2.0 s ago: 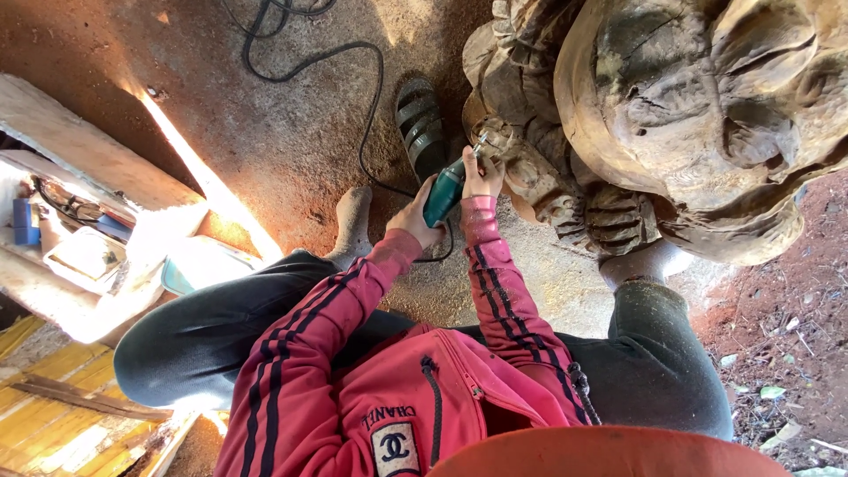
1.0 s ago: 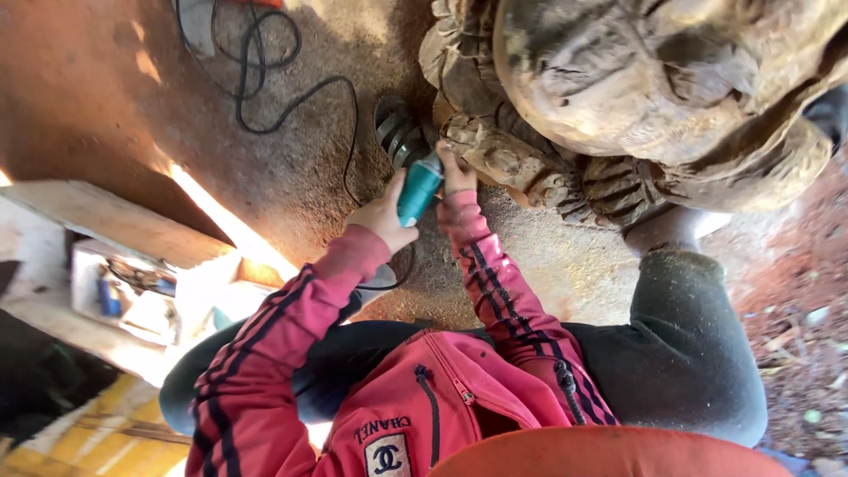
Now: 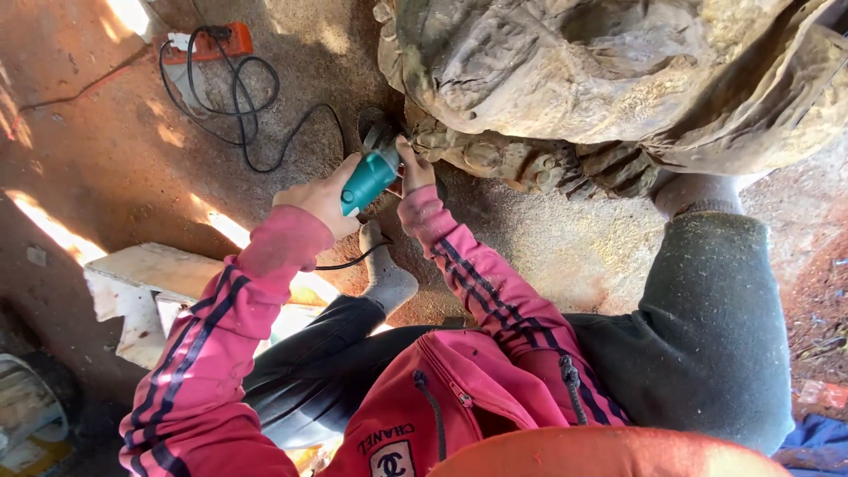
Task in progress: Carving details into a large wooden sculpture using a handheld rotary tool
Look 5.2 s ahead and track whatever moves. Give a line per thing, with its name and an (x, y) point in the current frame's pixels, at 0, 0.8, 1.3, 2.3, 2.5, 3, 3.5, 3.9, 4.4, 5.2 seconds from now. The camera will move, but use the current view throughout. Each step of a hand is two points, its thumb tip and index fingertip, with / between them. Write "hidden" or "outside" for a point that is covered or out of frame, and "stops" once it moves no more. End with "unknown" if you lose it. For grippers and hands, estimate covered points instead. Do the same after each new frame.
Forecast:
teal corded rotary tool: (368, 182) (374, 177) (362, 181) (367, 184) (364, 184) (356, 180) (355, 175) (370, 205) (401, 212) (402, 198)
left hand: (351, 219)/(356, 156) (350, 209)/(367, 148) (338, 214)/(356, 155) (341, 215)/(360, 157) (336, 215)/(359, 158) (327, 208)/(354, 154) (321, 200)/(355, 149) (340, 236)/(357, 181) (383, 256)/(384, 196) (372, 238)/(379, 181)
right hand: (395, 135)/(392, 155) (405, 139)/(400, 163) (398, 149)/(395, 166) (402, 151)/(401, 155) (402, 154)/(403, 159) (395, 149)/(395, 145) (398, 152)/(398, 154) (406, 161)/(404, 172) (427, 158)/(428, 172) (439, 150)/(431, 164)

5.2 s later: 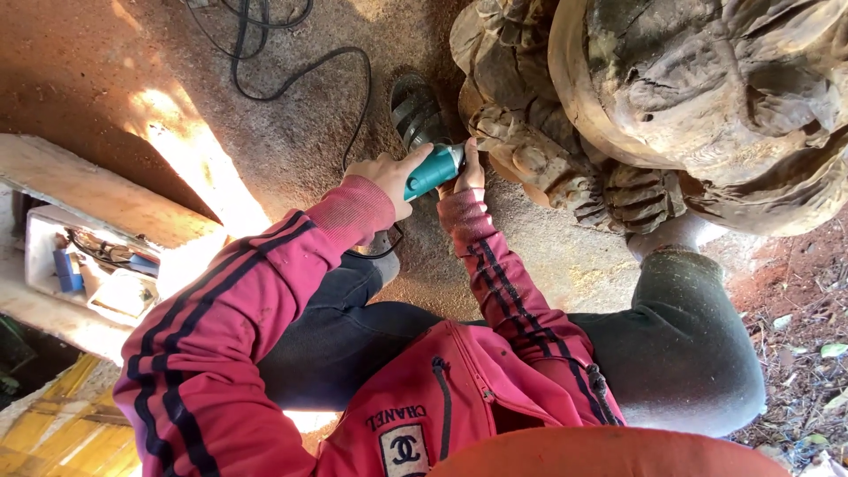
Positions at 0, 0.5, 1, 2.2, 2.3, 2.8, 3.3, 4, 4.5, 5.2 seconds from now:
teal corded rotary tool: (431, 171) (427, 169) (424, 166) (404, 151) (407, 147) (412, 136) (410, 129) (412, 134) (414, 136) (404, 123)
left hand: (403, 200)/(426, 146) (399, 197)/(422, 140) (398, 198)/(417, 138) (370, 169)/(412, 122) (373, 160)/(415, 117) (375, 149)/(421, 108) (373, 142)/(419, 101) (376, 142)/(424, 104) (377, 146)/(425, 107) (366, 125)/(415, 96)
right hand: (473, 138)/(457, 148) (470, 136)/(453, 148) (468, 133)/(451, 145) (456, 134)/(446, 151) (460, 131)/(448, 148) (464, 127)/(448, 137) (461, 121)/(443, 131) (461, 129)/(450, 125) (464, 125)/(454, 131) (454, 125)/(453, 115)

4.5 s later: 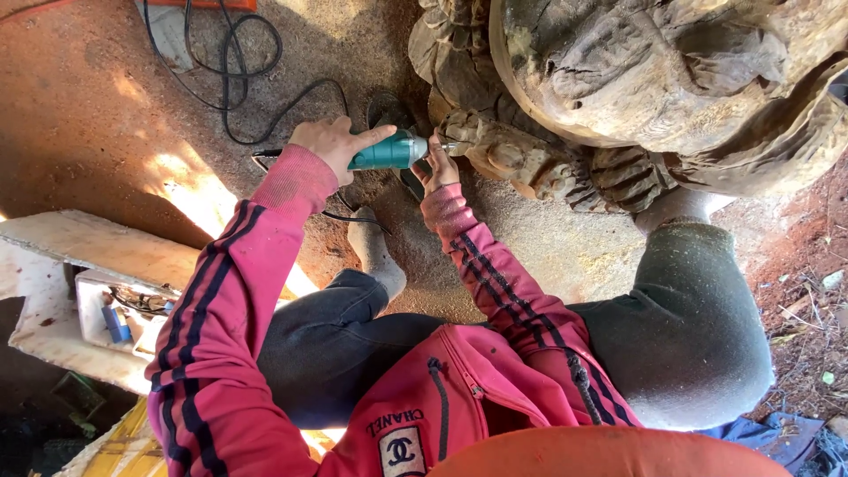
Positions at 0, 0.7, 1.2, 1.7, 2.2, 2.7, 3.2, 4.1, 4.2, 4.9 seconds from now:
teal corded rotary tool: (384, 151) (373, 139) (379, 137) (379, 149) (393, 158) (443, 210) (522, 203) (526, 200) (526, 199) (511, 205)
left hand: (346, 168)/(387, 122) (334, 149)/(377, 113) (337, 142)/(383, 106) (343, 162)/(383, 121) (356, 180)/(390, 129) (457, 256)/(424, 187) (550, 228)/(489, 191) (553, 224)/(491, 188) (553, 223)/(492, 188) (525, 221)/(479, 198)
right hand: (433, 132)/(428, 137) (423, 132)/(424, 122) (429, 133)/(429, 122) (426, 135)/(426, 125) (437, 126)/(427, 128) (454, 144)/(457, 155) (495, 142)/(500, 146) (499, 138)/(505, 142) (501, 137)/(506, 143) (485, 154)/(502, 143)

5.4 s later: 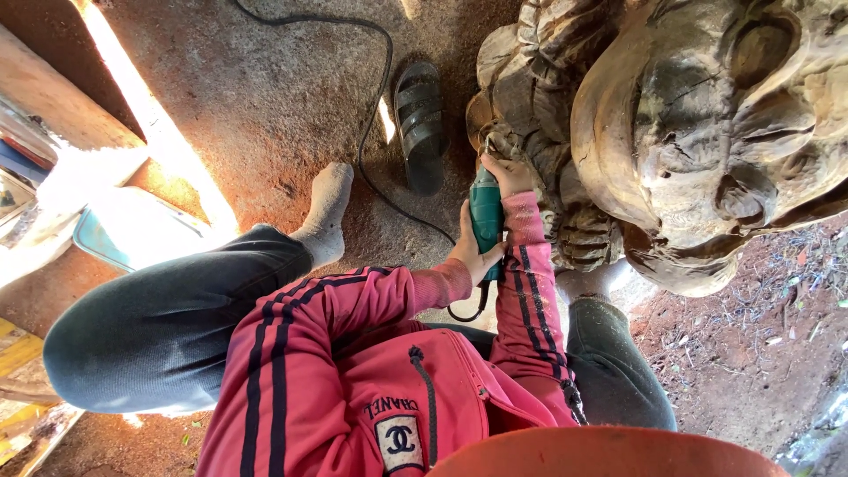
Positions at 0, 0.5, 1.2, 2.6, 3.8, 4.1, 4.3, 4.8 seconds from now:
teal corded rotary tool: (486, 216) (451, 191) (413, 186) (418, 171) (409, 145) (416, 144) (413, 140) (419, 131)
left hand: (508, 235)/(466, 196) (458, 233)/(443, 170) (412, 219)/(411, 162) (404, 202)/(416, 147) (390, 166)/(426, 115) (393, 165)/(430, 117) (392, 159)/(425, 112) (392, 145)/(432, 107)
right hand: (478, 150)/(502, 185) (458, 149)/(464, 162) (446, 148)/(445, 172) (461, 136)/(449, 153) (453, 136)/(438, 135) (460, 135)/(447, 129) (460, 129)/(445, 125) (471, 128)/(457, 124)

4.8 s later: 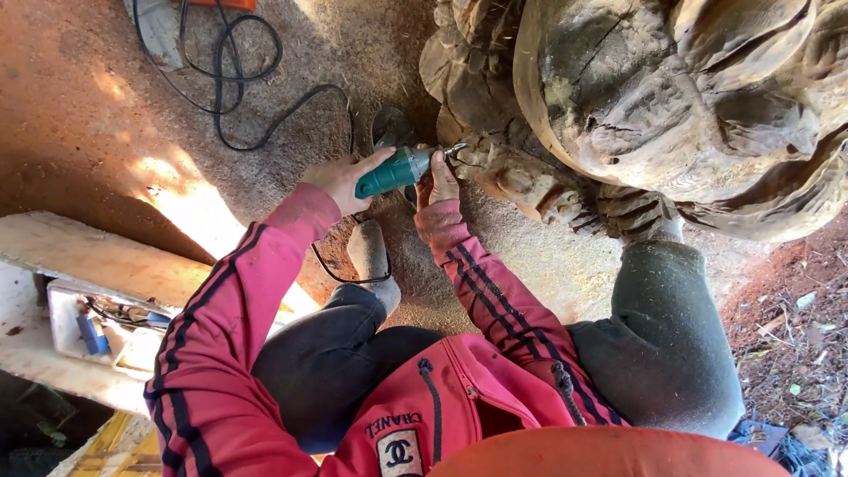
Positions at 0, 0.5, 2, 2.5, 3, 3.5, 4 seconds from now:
teal corded rotary tool: (390, 174) (395, 175) (392, 147) (397, 150) (397, 155) (405, 150) (390, 160)
left hand: (369, 198)/(389, 149) (380, 206)/(392, 150) (359, 158)/(394, 118) (362, 169)/(396, 122) (365, 171)/(395, 123) (368, 166)/(403, 120) (362, 181)/(382, 134)
right hand: (439, 147)/(429, 147) (439, 143)/(430, 142) (446, 149)/(432, 143) (450, 145)/(436, 140) (453, 148)/(435, 138) (459, 143)/(439, 140) (442, 137)/(424, 139)

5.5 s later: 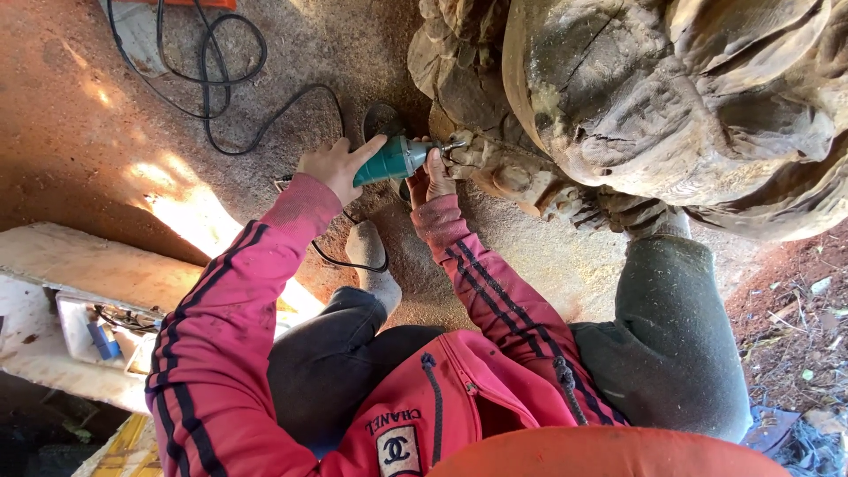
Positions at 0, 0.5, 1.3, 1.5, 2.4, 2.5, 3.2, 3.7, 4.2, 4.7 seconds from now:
teal corded rotary tool: (384, 162) (389, 167) (395, 169) (395, 173) (388, 165) (387, 154) (386, 142) (388, 149) (395, 198) (441, 196)
left hand: (355, 185)/(378, 134) (364, 195)/(378, 140) (369, 203)/(381, 148) (374, 208)/(379, 150) (360, 190)/(377, 137) (351, 173)/(374, 123) (336, 139)/(395, 108) (337, 147)/(391, 116) (381, 231)/(379, 184) (435, 239)/(422, 190)
right hand: (434, 143)/(425, 138) (436, 142)/(423, 141) (443, 144)/(428, 136) (442, 144)/(425, 139) (442, 144)/(427, 137) (443, 145)/(429, 135) (439, 144)/(426, 135) (443, 144)/(428, 135) (424, 154)/(416, 159) (481, 138)/(473, 150)

